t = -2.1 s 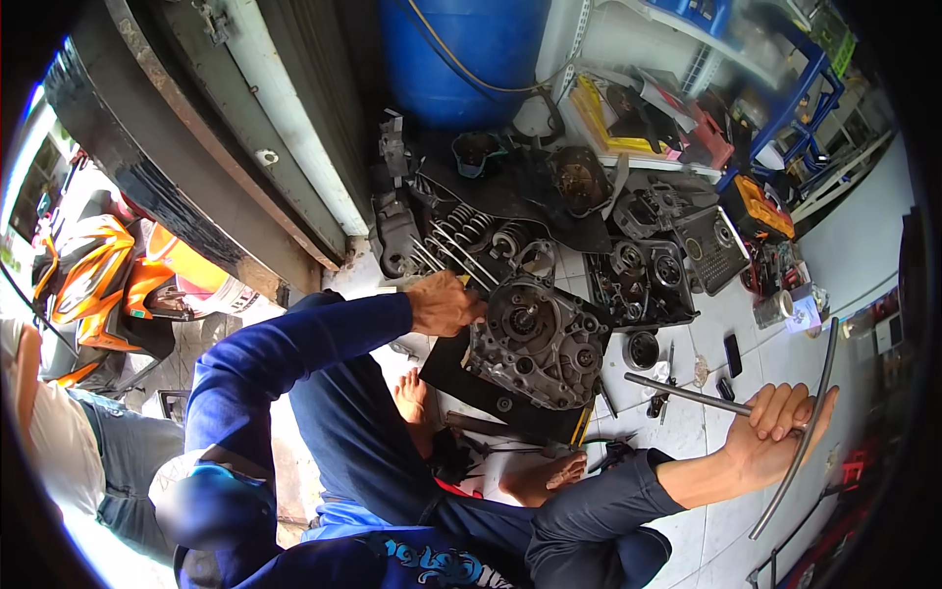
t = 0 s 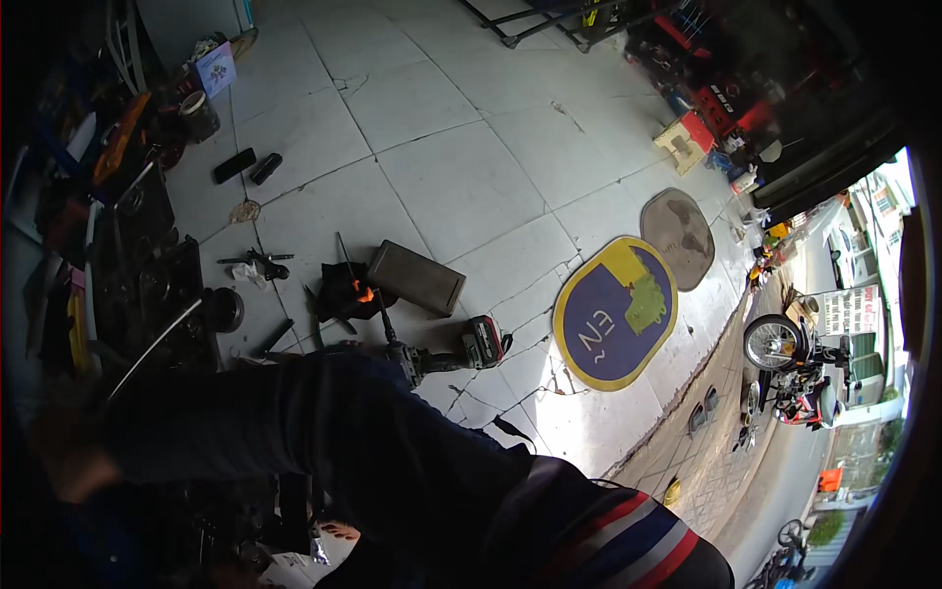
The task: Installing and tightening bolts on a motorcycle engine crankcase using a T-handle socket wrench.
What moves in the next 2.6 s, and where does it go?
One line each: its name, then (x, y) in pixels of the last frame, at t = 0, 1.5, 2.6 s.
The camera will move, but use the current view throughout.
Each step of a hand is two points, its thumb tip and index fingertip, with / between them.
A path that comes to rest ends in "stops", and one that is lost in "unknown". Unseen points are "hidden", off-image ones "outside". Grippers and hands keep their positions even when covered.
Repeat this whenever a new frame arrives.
metal T-handle socket wrench: (147, 350) (268, 243) (334, 319)
left hand: (249, 558)/(240, 550) (201, 570)/(210, 575) outside/(193, 582)

